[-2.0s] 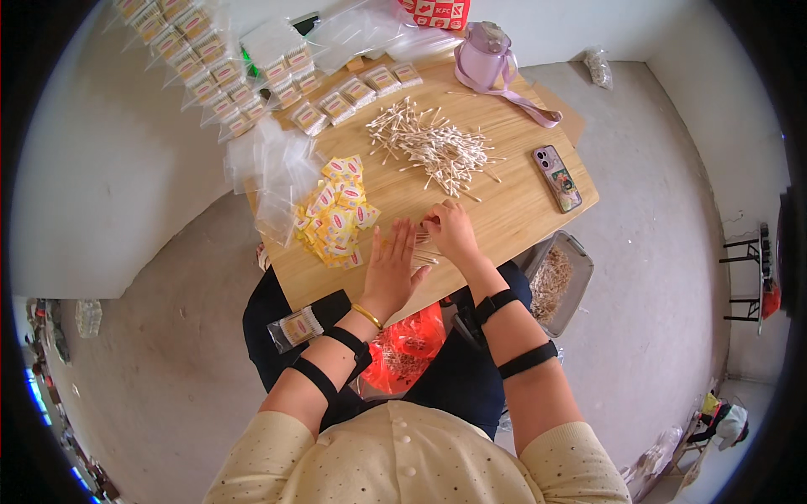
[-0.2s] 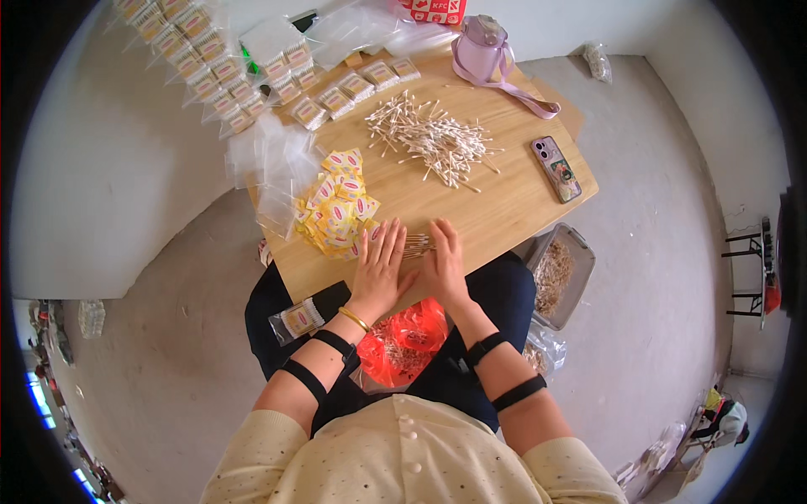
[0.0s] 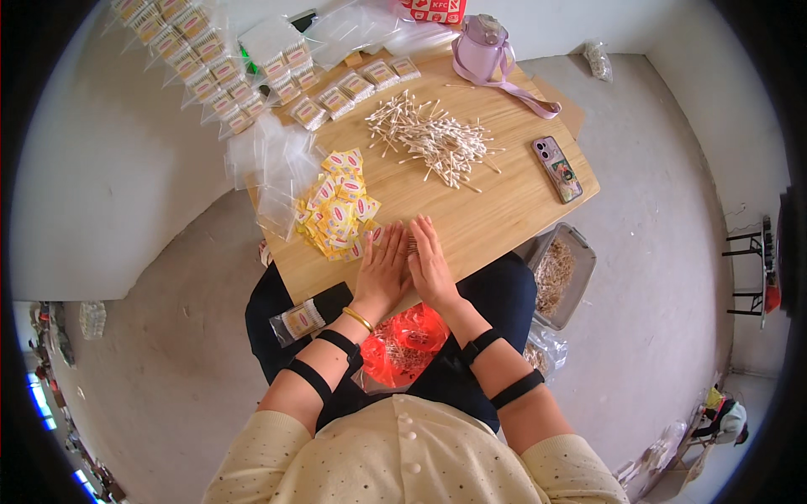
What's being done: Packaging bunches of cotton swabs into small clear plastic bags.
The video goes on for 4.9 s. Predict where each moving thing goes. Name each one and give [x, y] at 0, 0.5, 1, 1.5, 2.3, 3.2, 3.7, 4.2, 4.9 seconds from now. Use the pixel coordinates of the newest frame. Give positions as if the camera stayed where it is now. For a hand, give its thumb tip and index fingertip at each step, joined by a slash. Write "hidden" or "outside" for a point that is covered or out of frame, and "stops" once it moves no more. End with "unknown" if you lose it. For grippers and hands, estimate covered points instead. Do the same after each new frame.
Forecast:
right hand: [414, 255]/[414, 222] [411, 260]/[410, 226] [451, 250]/[456, 220] [452, 249]/[455, 222] [430, 285]/[418, 258] [420, 268]/[412, 246] [419, 259]/[413, 239] [419, 251]/[412, 233] [427, 268]/[416, 260]

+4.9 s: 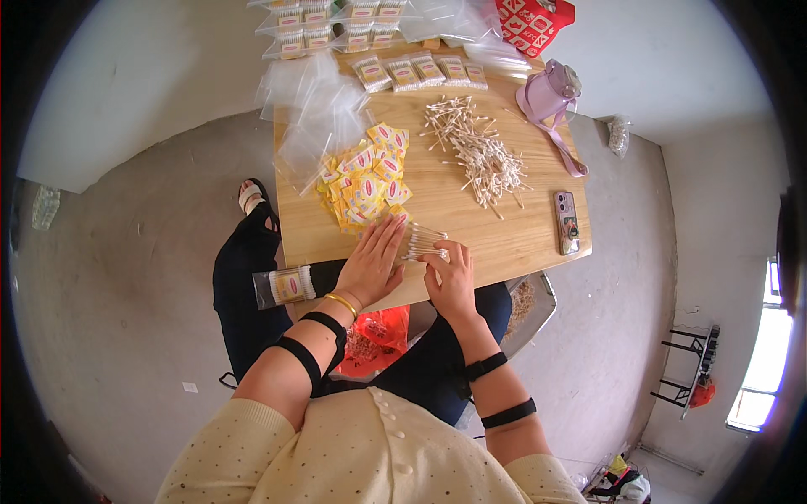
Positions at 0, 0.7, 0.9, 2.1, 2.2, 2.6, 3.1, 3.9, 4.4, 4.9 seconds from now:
small bunch of cotton swabs: [422, 243] [422, 244] [423, 245] [418, 251] [420, 250] [425, 251] [424, 250] [422, 247] [419, 249] [407, 247]
right hand: [431, 270]/[423, 260] [430, 269]/[425, 257] [432, 264]/[427, 250] [438, 244]/[434, 229] [438, 246]/[434, 231] [487, 211]/[496, 203] [484, 210]/[488, 209] [441, 250]/[437, 232] [411, 274]/[446, 235] [397, 265]/[427, 229]

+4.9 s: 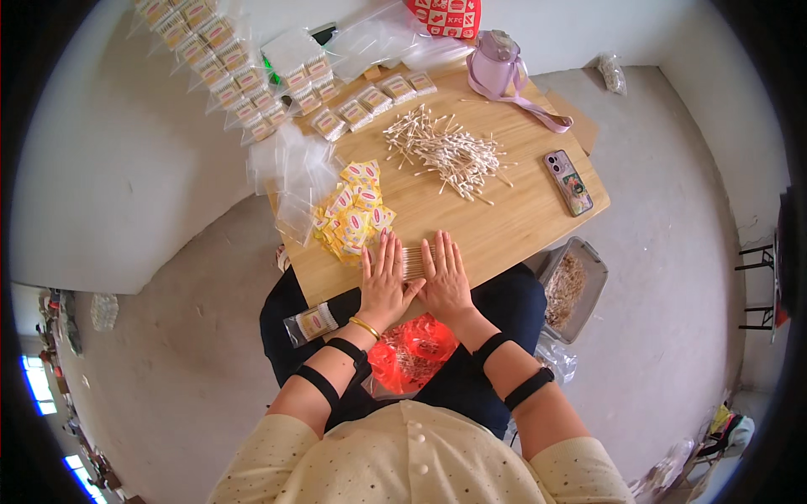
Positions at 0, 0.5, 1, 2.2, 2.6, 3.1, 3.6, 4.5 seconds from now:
small bunch of cotton swabs: [412, 262] [412, 261] [391, 284] [348, 305] [342, 309] hidden hidden hidden
clear plastic swab bag with yellow label: [311, 324] [311, 324] [316, 320] [323, 316] [326, 316] [326, 315] [322, 316] [297, 325]
left hand: [424, 280]/[398, 239] [417, 283]/[402, 242] [289, 311]/[273, 299] [291, 304]/[312, 318] [302, 302]/[308, 313] [312, 310]/[316, 310] [326, 310]/[325, 304] [300, 318]/[301, 313]
right hand: [411, 281]/[426, 240] [409, 283]/[426, 239] [390, 302]/[397, 258] [350, 321]/[354, 277] [345, 328]/[347, 281] [360, 322]/[352, 286] [352, 316]/[339, 293] [322, 320]/[320, 311]

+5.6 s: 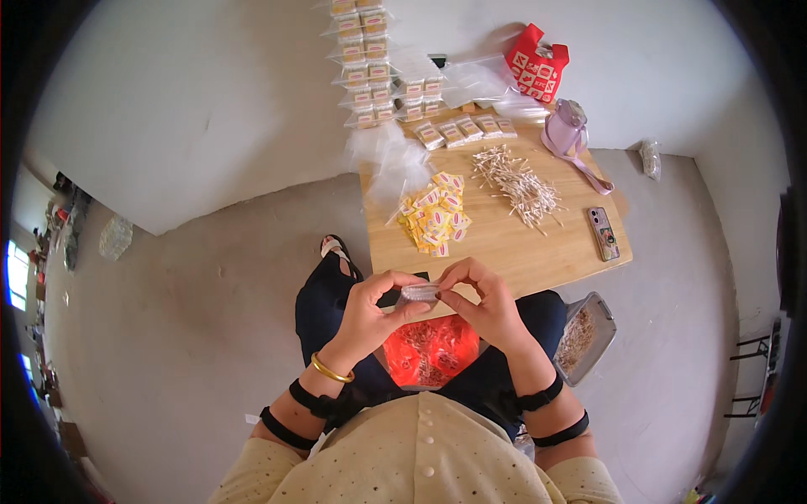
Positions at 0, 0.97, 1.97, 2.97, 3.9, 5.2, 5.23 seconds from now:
clear plastic swab bag with yellow label: [420, 294] [421, 282] [412, 285] [424, 290] [424, 312] [434, 249] [436, 250]
left hand: [425, 304]/[421, 287] [417, 276]/[412, 270] [407, 276]/[399, 276] [439, 305]/[437, 270] [437, 313]/[443, 302] [409, 235]/[426, 243] [412, 237]/[428, 244]
right hand: [444, 296]/[446, 287] [436, 269]/[436, 268] [421, 281]/[425, 284] [435, 283]/[438, 279] [428, 286]/[437, 291] [467, 220]/[449, 235] [469, 220]/[451, 237]

